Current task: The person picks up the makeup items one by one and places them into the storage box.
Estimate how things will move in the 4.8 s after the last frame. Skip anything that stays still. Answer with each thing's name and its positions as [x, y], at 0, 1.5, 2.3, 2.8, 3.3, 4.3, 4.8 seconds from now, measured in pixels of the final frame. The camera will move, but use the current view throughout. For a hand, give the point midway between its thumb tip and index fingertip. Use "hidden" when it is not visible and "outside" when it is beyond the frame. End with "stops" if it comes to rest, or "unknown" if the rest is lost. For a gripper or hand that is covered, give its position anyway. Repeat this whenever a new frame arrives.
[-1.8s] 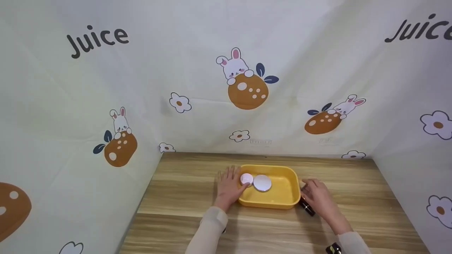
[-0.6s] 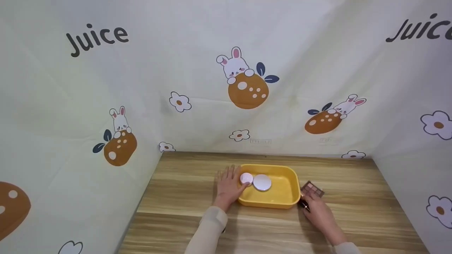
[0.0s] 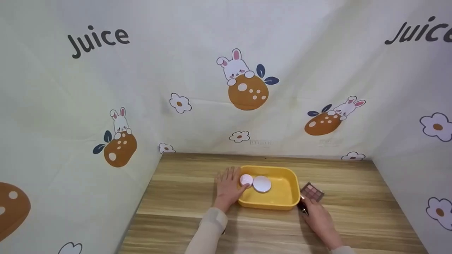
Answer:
black lipstick tube: [304, 207] [311, 190] [300, 183] [290, 183] [281, 186] [260, 191] [254, 192]
right hand: [300, 209] [310, 194] [299, 186] [289, 187] [279, 190] [258, 196] [252, 198]

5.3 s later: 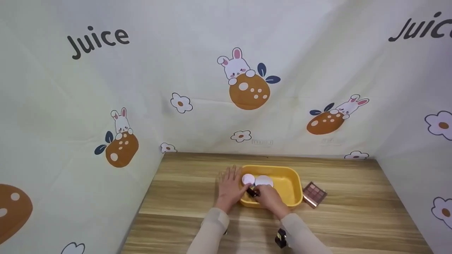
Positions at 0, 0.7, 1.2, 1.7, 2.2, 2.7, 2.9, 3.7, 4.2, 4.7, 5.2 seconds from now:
right hand: [251, 198] [249, 199] [248, 198] [252, 196] [263, 190] [279, 181] [287, 179] [303, 187] [306, 195] [305, 202] [303, 201]

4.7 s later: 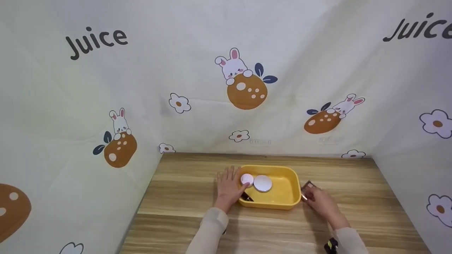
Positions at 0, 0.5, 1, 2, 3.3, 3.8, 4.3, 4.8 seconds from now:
rose-gold lipstick tube: [305, 198] [305, 199] [305, 199] [307, 193] [303, 181] [292, 179] [280, 183] [269, 189]
right hand: [303, 201] [301, 200] [301, 199] [307, 199] [303, 186] [292, 184] [279, 188] [270, 194]

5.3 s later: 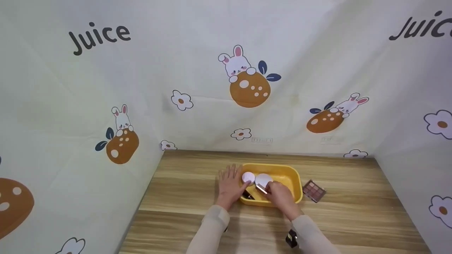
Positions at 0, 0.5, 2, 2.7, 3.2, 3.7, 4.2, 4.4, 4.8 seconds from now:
rose-gold lipstick tube: [263, 189] [258, 191] [252, 192] stops
right hand: [262, 195] [259, 197] [253, 198] [255, 195] [260, 191] [268, 185] [276, 181] [279, 180] [287, 178]

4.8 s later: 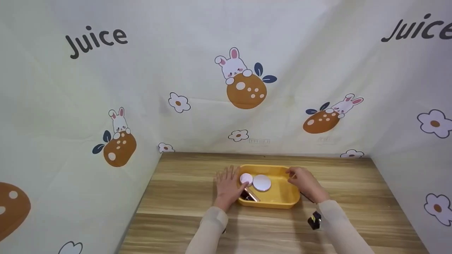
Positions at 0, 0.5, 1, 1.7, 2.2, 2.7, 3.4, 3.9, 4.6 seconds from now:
eyeshadow palette: [312, 191] [312, 191] [312, 191] [310, 191] [310, 189] [310, 188] [307, 177] [302, 172] [284, 177]
right hand: [285, 179] [295, 180] [303, 185] [308, 191] [307, 194] [308, 191] [306, 180] [299, 175] [282, 180]

